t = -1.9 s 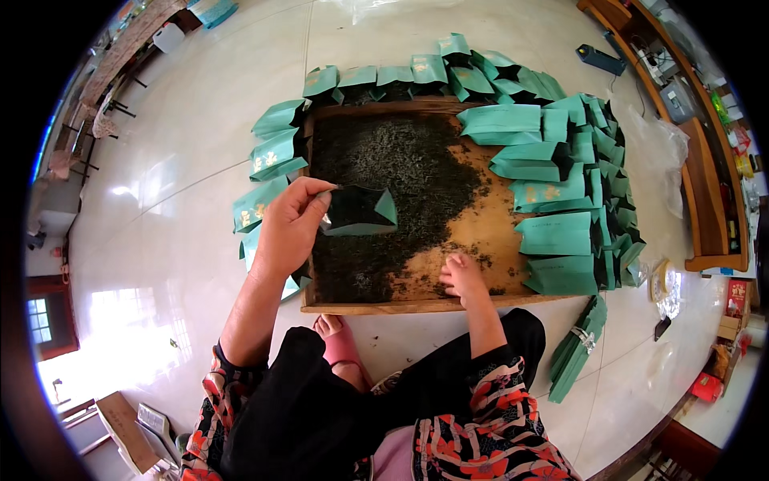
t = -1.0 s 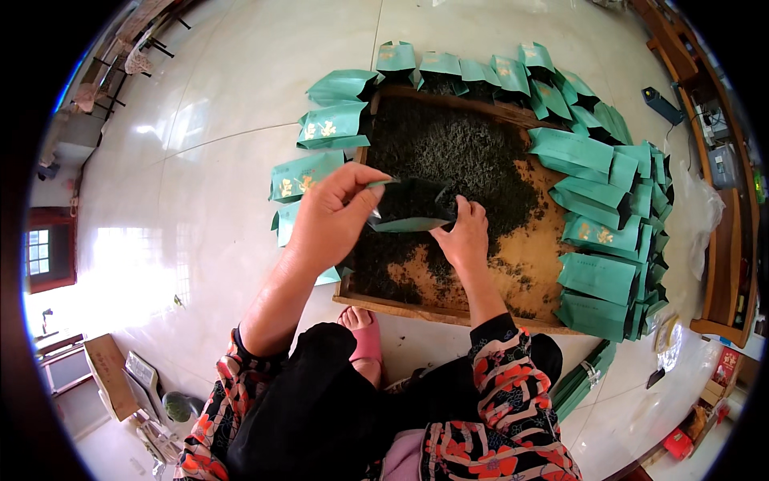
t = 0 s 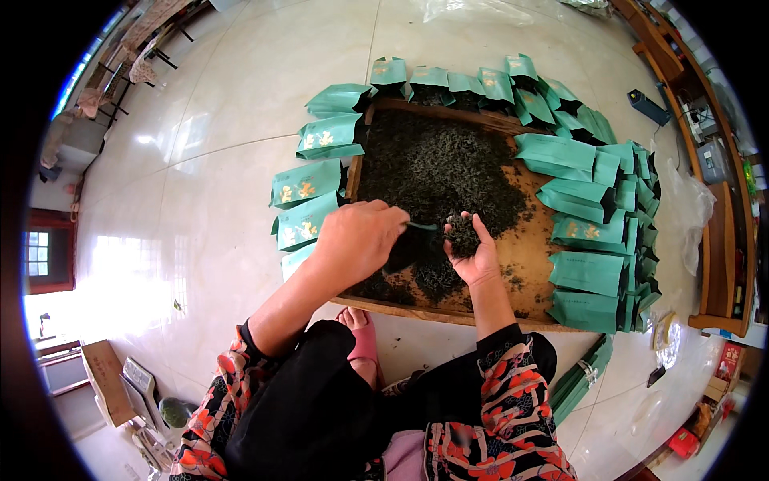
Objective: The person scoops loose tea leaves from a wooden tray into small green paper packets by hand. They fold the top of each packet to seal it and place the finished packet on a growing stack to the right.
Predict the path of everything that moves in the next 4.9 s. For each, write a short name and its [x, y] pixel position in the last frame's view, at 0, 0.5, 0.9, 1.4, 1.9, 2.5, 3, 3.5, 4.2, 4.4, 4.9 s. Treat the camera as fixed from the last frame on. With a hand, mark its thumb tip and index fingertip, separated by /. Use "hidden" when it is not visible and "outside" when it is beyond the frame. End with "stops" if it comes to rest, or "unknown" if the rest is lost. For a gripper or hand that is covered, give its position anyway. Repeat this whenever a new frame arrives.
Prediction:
green paper tea packet: [415, 240] [423, 237] [428, 241] [417, 245] [395, 235] [398, 230] [419, 220] [436, 221] [443, 227] [483, 239] [563, 250]
left hand: [395, 229]/[403, 219] [418, 217]/[423, 202] [430, 213]/[420, 214] [409, 223]/[415, 217] [385, 211]/[388, 208] [383, 206]/[383, 198] [412, 193]/[414, 187] [428, 197]/[426, 172] [426, 199]/[433, 193] [469, 201]/[477, 198] [563, 223]/[562, 219]
right hand: [478, 217]/[467, 216] [515, 174]/[499, 174] [511, 179]/[495, 179] [523, 191]/[514, 192] [443, 259]/[468, 245] [433, 250]/[432, 224] [513, 170]/[496, 170] [534, 177]/[512, 162] [474, 224]/[475, 194] [474, 287]/[494, 259] [525, 373]/[524, 362]

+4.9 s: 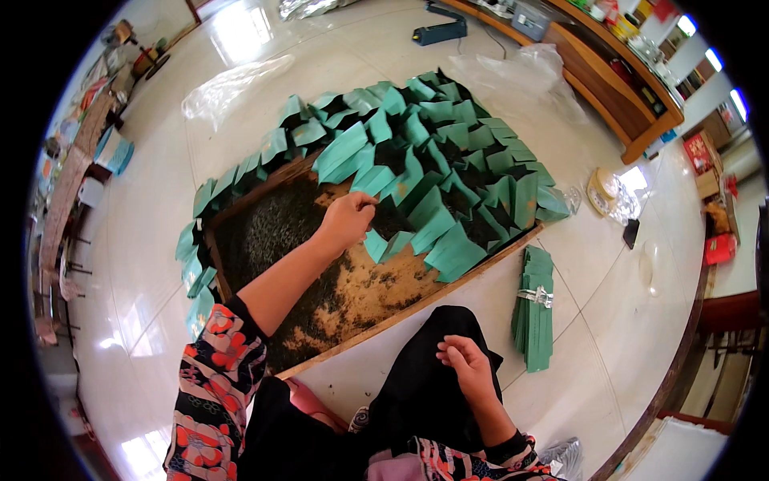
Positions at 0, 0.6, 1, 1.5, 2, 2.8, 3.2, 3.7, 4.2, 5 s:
green paper tea packet: [387, 228] [385, 209] [385, 217] stops
green paper tea packet: hidden hidden [535, 319] [536, 337] [385, 396] [468, 388] [435, 375] [401, 348] [395, 322] [313, 303]
flat green paper tea packet: hidden hidden hidden hidden hidden [436, 382] [360, 401] [341, 387] [315, 397] [315, 397]
left hand: [372, 208]/[375, 204] [380, 194]/[377, 191] [349, 317]/[357, 316] [379, 369]/[386, 363] [372, 337]/[379, 345] [399, 386]/[403, 384] [388, 373]/[398, 365] [348, 341]/[354, 332] [338, 342]/[344, 336] [344, 346]/[330, 345]
right hand: [451, 350]/[445, 340] [519, 345]/[544, 329] [526, 367]/[535, 355] [525, 367]/[528, 376] [399, 434]/[413, 434] [541, 354]/[538, 366] [508, 329]/[502, 339] [453, 336]/[447, 335] [452, 304]/[450, 292] [352, 331]/[337, 319]

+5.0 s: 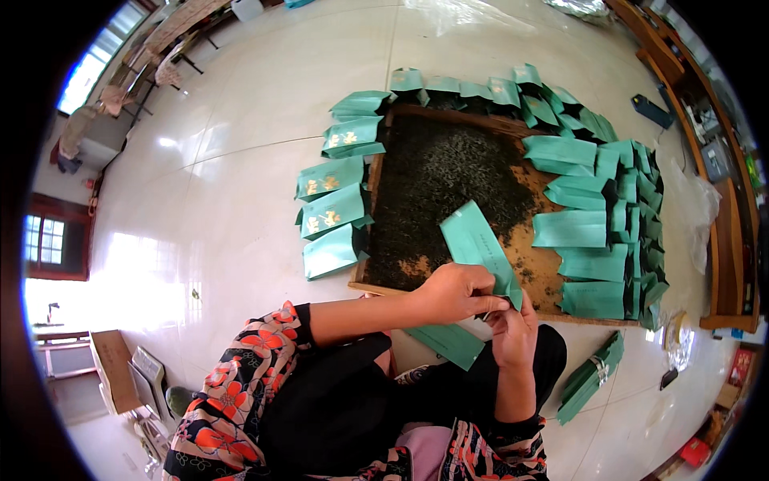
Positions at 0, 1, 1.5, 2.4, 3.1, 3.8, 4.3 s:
green paper tea packet: [479, 250] [498, 228] [499, 237] [497, 306] [496, 315] [486, 331] [480, 348]
left hand: [496, 309]/[480, 298] [474, 274]/[494, 246] [485, 290]/[502, 263] [478, 249]/[469, 254] [477, 254]/[475, 264] [479, 274]/[479, 269] [481, 283]/[482, 280]
right hand: [508, 301]/[502, 281] [500, 284]/[489, 296] [489, 272]/[491, 256] unknown

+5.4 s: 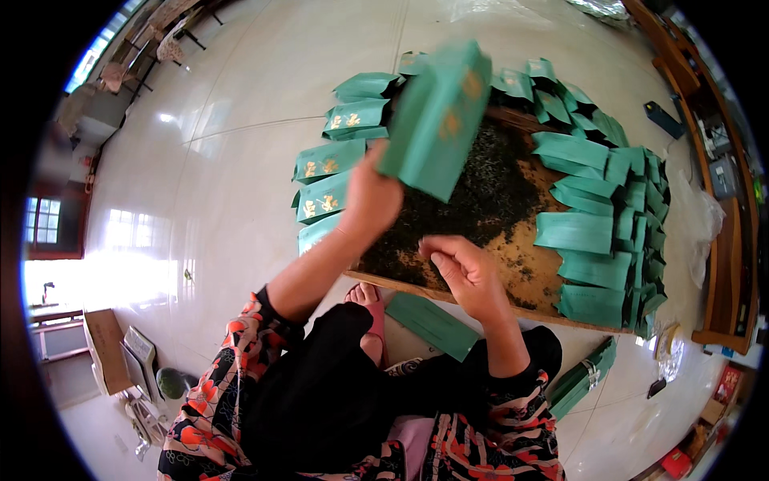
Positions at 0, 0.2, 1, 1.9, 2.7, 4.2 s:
green paper tea packet: [437, 118] [367, 75] [338, 99] [340, 110] [395, 141] [461, 163]
left hand: [401, 175]/[413, 155] [348, 141]/[356, 131] [326, 160]/[328, 157] [326, 168]/[328, 164] [353, 185]/[360, 184] [456, 161]/[457, 156]
right hand: [433, 258]/[430, 241] [408, 272]/[400, 264] [409, 199]/[410, 169] [415, 152]/[417, 120] [479, 184]/[476, 171] [510, 194]/[493, 180]

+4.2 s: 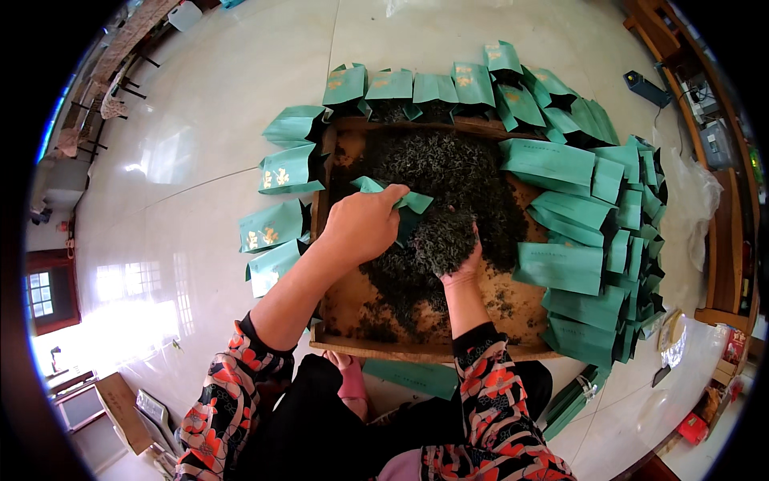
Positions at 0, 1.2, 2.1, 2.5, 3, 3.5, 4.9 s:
green paper tea packet: [404, 209] [414, 231] [405, 192] [416, 205] [402, 225] [406, 232] [405, 243]
left hand: [397, 210]/[399, 199] [409, 203]/[407, 191] [394, 169]/[398, 164] [410, 186]/[416, 182] [398, 201]/[394, 199] [418, 194]/[419, 189] [405, 189]/[398, 191]
right hand: [473, 218]/[451, 206] [447, 217]/[453, 178] [504, 179]/[507, 180] [459, 193]/[437, 190] [486, 219]/[467, 204] [525, 193]/[495, 172] [463, 260]/[451, 248]

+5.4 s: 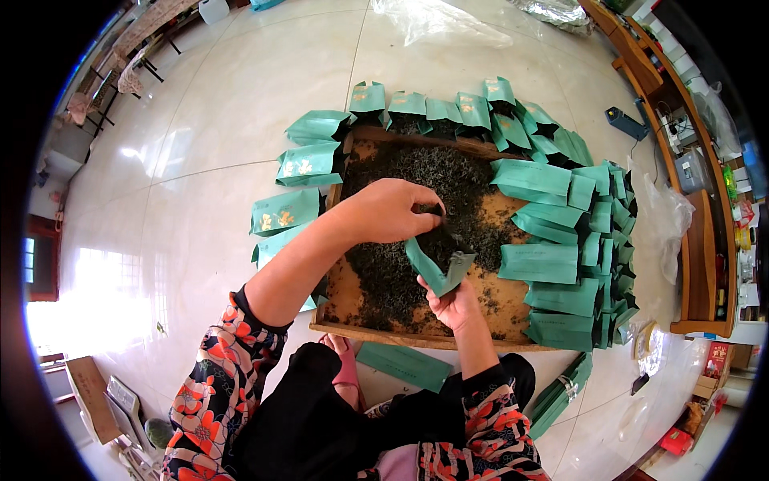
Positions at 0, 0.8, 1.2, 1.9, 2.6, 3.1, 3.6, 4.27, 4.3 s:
green paper tea packet: [437, 256] [444, 261] [440, 263] [435, 219] [378, 294] [409, 281] [412, 279] stops
left hand: [427, 221]/[440, 212] [442, 236]/[434, 235] [435, 232]/[434, 230] [411, 186]/[407, 179] [363, 273]/[364, 269] [393, 269]/[400, 258] [418, 244]/[407, 247] [399, 263]/[417, 236] [399, 262]/[417, 235]
right hand: [451, 266]/[432, 267] [474, 235]/[474, 218] [447, 294]/[444, 283] [429, 307]/[435, 284] [413, 238]/[409, 225] [482, 218]/[471, 217] [483, 220]/[462, 215] [478, 242]/[465, 236] [474, 245]/[462, 237]

